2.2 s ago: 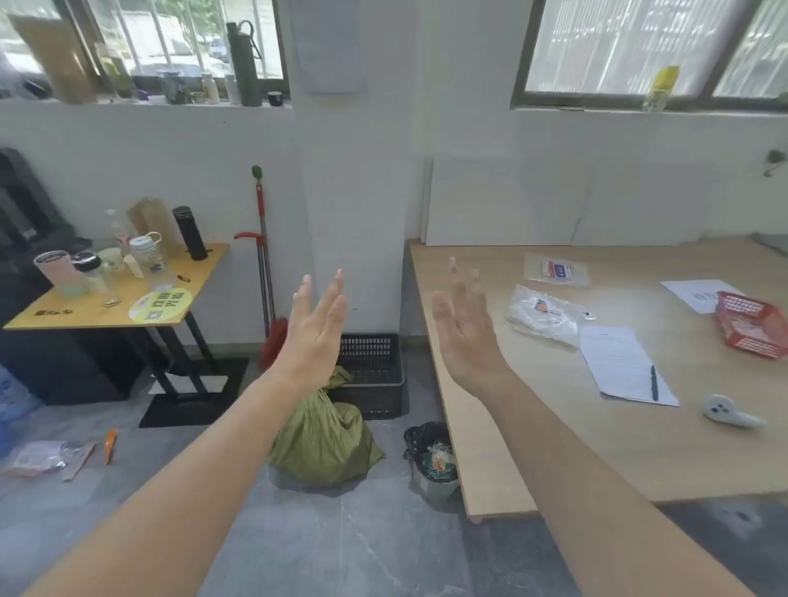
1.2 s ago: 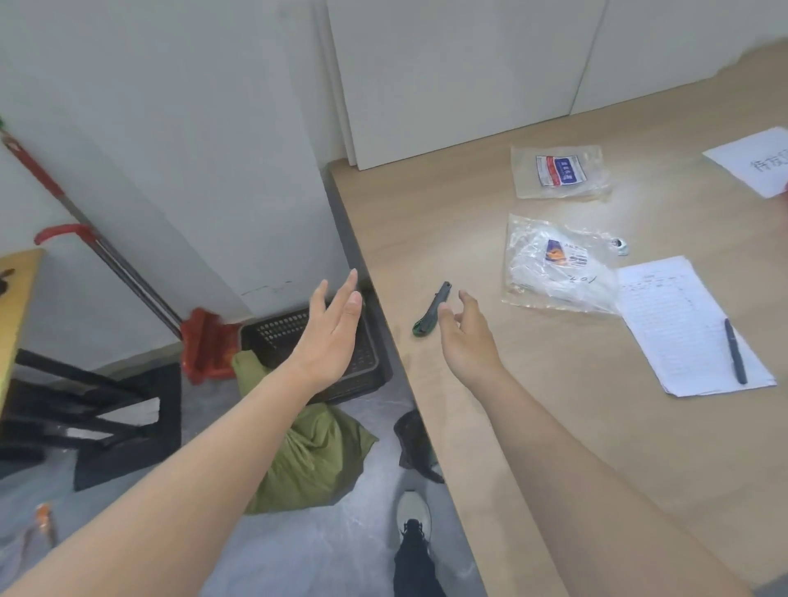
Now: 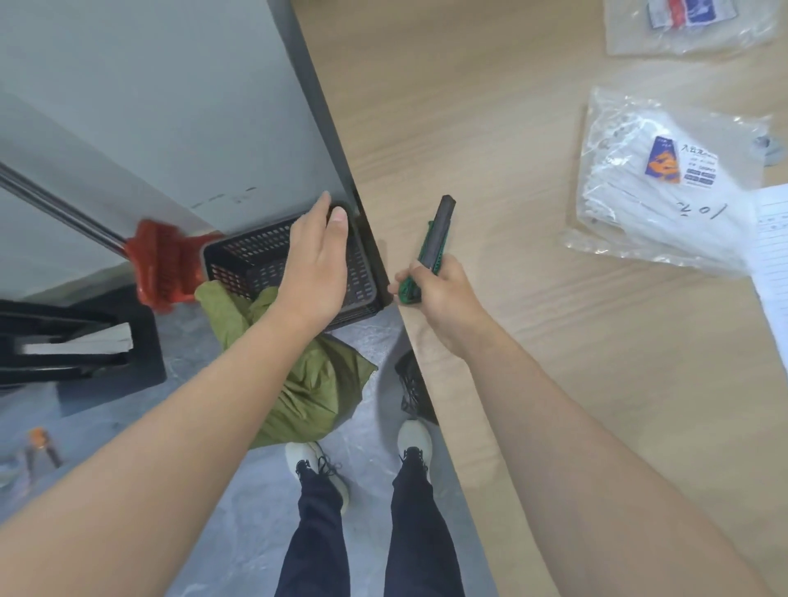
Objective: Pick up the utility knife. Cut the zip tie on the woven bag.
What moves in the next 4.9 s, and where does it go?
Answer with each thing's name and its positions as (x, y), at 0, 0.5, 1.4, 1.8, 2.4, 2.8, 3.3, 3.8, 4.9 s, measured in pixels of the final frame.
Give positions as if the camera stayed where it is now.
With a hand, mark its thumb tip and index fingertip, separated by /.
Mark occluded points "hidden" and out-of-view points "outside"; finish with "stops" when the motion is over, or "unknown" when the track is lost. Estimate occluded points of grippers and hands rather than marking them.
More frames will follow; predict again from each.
green and black utility knife: (430, 250) (303, 266) (177, 411) (247, 382) (243, 369) (258, 363) (244, 367) stops
white zip tie: hidden hidden (227, 372) (227, 372) (228, 377) (240, 382) (228, 388) stops
left hand: (334, 207)/(323, 189) (127, 245)/(140, 217) (42, 410)/(68, 371) (189, 385)/(183, 361) (229, 373)/(224, 361) (235, 373)/(239, 373) (234, 378)/(233, 379) (234, 383)/(235, 385) (231, 382)/(230, 389)
right hand: (415, 265)/(414, 266) (301, 275)/(290, 286) (161, 425)/(163, 422) (238, 391)/(237, 391) (240, 375)/(237, 377) (250, 378)/(252, 374) (236, 383)/(237, 379) (235, 383)/(234, 378) (236, 384)/(240, 381)

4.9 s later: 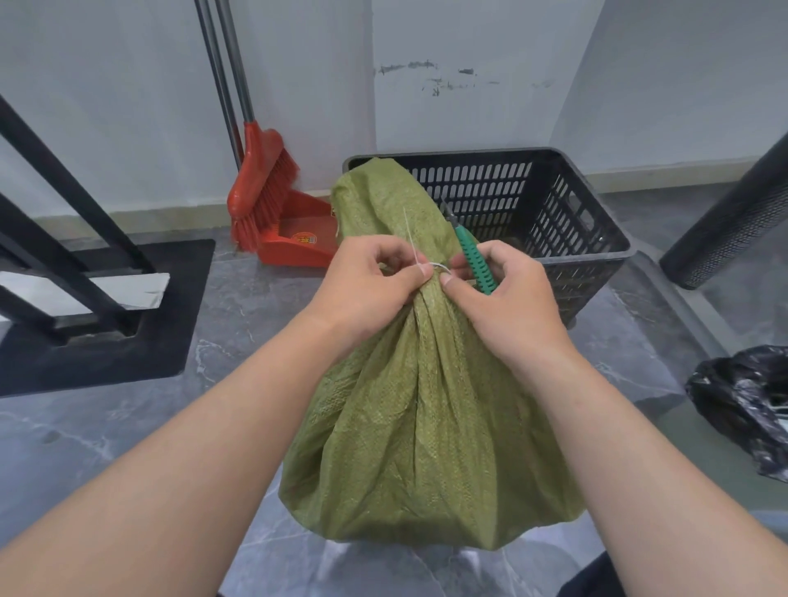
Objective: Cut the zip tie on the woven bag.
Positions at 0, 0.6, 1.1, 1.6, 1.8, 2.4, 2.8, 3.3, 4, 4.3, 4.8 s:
green and black utility knife: (472, 255) (486, 283) (480, 274) (473, 269) (469, 270) (481, 262) (478, 266) (499, 280) (587, 253) (701, 270) (687, 369)
white zip tie: (427, 265) (418, 249) (422, 249) (421, 251) (422, 250) (433, 257) (411, 242) (330, 198) (449, 191) (620, 261) (633, 358)
left hand: (427, 269)/(423, 282) (427, 246)/(422, 261) (429, 249)/(419, 265) (431, 257)/(421, 269) (424, 251)/(414, 266) (428, 262)/(427, 273) (415, 247)/(415, 255) (330, 194)/(335, 199) (451, 203)/(453, 191) (590, 259)/(603, 258) (639, 411)/(633, 415)
right hand: (443, 271)/(454, 268) (476, 285)/(482, 269) (465, 273)/(485, 268) (458, 266)/(482, 266) (454, 264)/(479, 267) (464, 250)/(492, 255) (468, 257)/(476, 277) (490, 275)/(495, 307) (576, 231)/(567, 239) (671, 283)/(693, 246) (670, 383)/(681, 358)

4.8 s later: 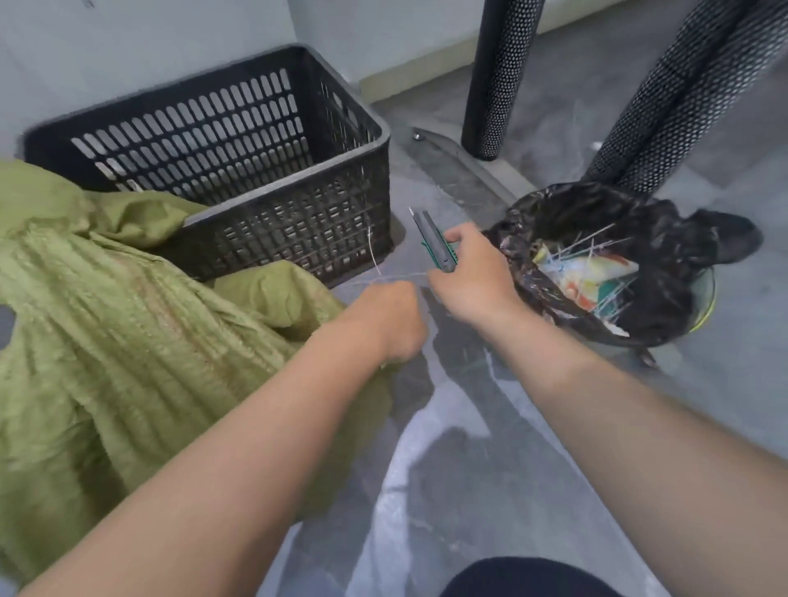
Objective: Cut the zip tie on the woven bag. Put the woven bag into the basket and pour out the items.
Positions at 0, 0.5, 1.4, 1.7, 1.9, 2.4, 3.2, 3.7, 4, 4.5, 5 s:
green and black utility knife: (441, 249) (431, 325) (443, 354) stops
white zip tie: (374, 260) (391, 263) (361, 237) (443, 195) (562, 177) hidden hidden hidden hidden hidden hidden
green woven bag: (142, 363) (142, 363) (142, 363) (142, 363) (142, 363) (142, 363) (141, 417) (66, 332) outside outside (107, 59)
left hand: (406, 314)/(407, 318) (415, 320)/(418, 314) (376, 295)/(381, 254) (384, 267)/(365, 170) (380, 255)/(354, 170) (330, 253)/(306, 177) (38, 439)/(23, 373) outside outside outside (5, 11)/(9, 5)
right hand: (435, 269)/(444, 237) (445, 347)/(443, 329) (406, 284)/(399, 273) (468, 223)/(461, 213) (577, 203)/(575, 194) (507, 216)/(508, 222) (226, 391)/(242, 349) (227, 251)/(222, 267) (140, 47)/(125, 81) outside outside

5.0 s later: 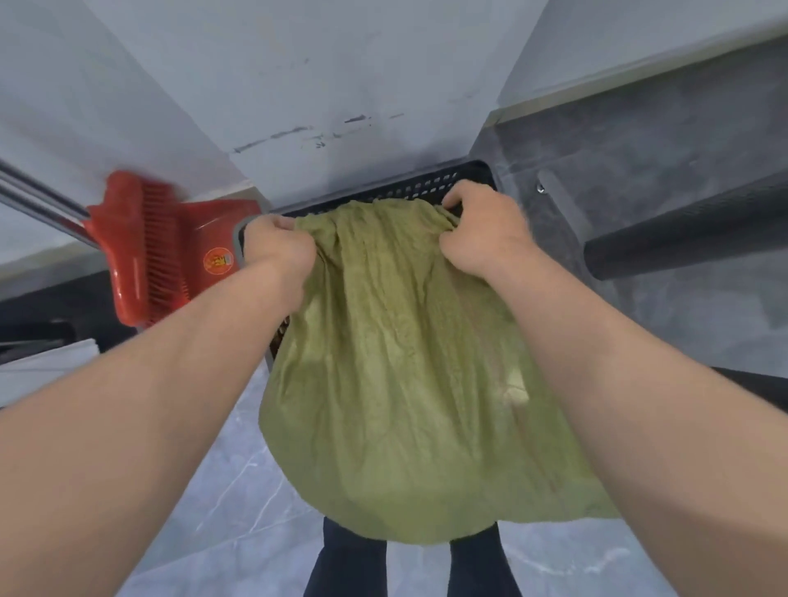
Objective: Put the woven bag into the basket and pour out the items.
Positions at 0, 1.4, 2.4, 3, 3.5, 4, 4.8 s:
green woven bag: (412, 375) (388, 290) (386, 300) (422, 368) hidden hidden hidden
left hand: (302, 243)/(297, 222) (328, 238)/(291, 247) (283, 358)/(262, 313) (278, 266)/(227, 260) unknown
right hand: (454, 236)/(444, 206) (398, 202)/(416, 190) (547, 206)/(521, 202) (636, 194)/(590, 209) unknown

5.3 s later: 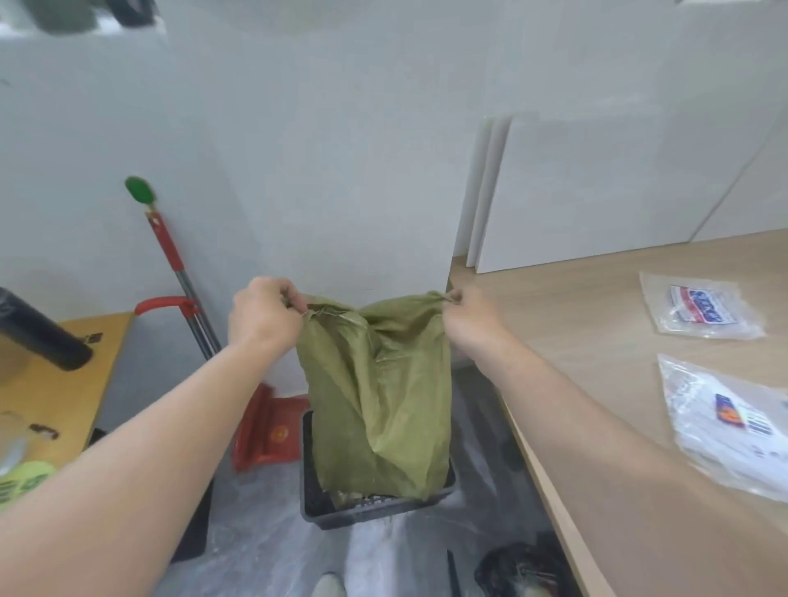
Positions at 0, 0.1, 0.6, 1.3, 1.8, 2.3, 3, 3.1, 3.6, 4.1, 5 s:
green woven bag: (379, 396) (381, 394) (387, 377) (386, 335) (378, 349) (385, 484) hidden hidden hidden hidden hidden
left hand: (285, 309)/(309, 308) (279, 302)/(304, 301) (235, 228)/(246, 221) (168, 242)/(158, 247) (202, 165)/(207, 201) (335, 76)/(377, 156) unknown
right hand: (449, 298)/(443, 300) (468, 292)/(460, 289) (522, 226)/(513, 224) (544, 158)/(590, 194) (548, 149)/(523, 181) (311, 200)/(302, 237) unknown

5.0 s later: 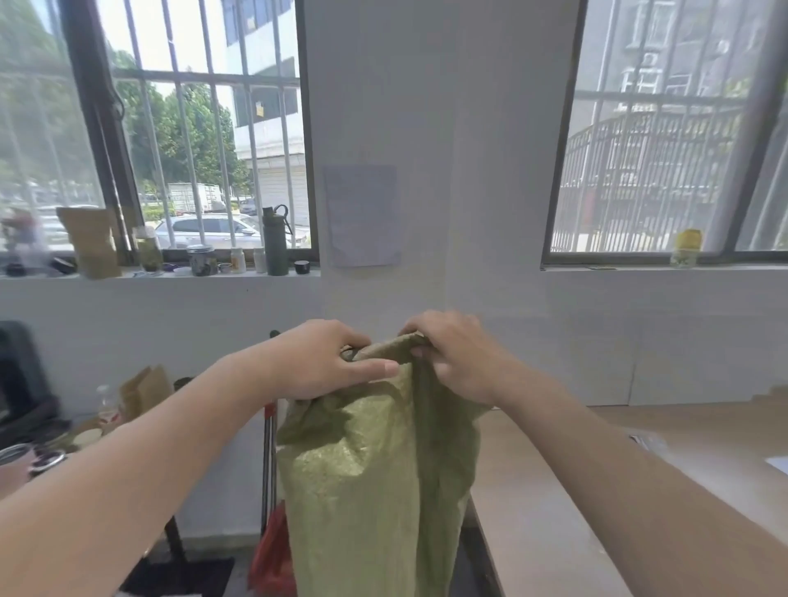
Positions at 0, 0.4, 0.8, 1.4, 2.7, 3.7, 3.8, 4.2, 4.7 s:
green woven bag: (379, 474) (382, 471) (381, 467) (366, 457) (380, 466) (403, 479) (397, 482) (362, 458) (355, 466)
left hand: (404, 367)/(362, 383) (356, 357)/(356, 360) (371, 341)/(361, 365) (382, 305)/(385, 325) (345, 336)/(345, 343) (398, 406)/(365, 375) (396, 400)/(371, 393) (388, 361)/(382, 376) (380, 406)/(355, 361)
right hand: (414, 346)/(407, 346) (401, 343)/(414, 359) (403, 339)/(397, 342) (412, 332)/(407, 339) (400, 334)/(408, 345) (396, 336)/(422, 370) (396, 335)/(414, 364) (398, 326)/(418, 345) (386, 322)/(407, 358)

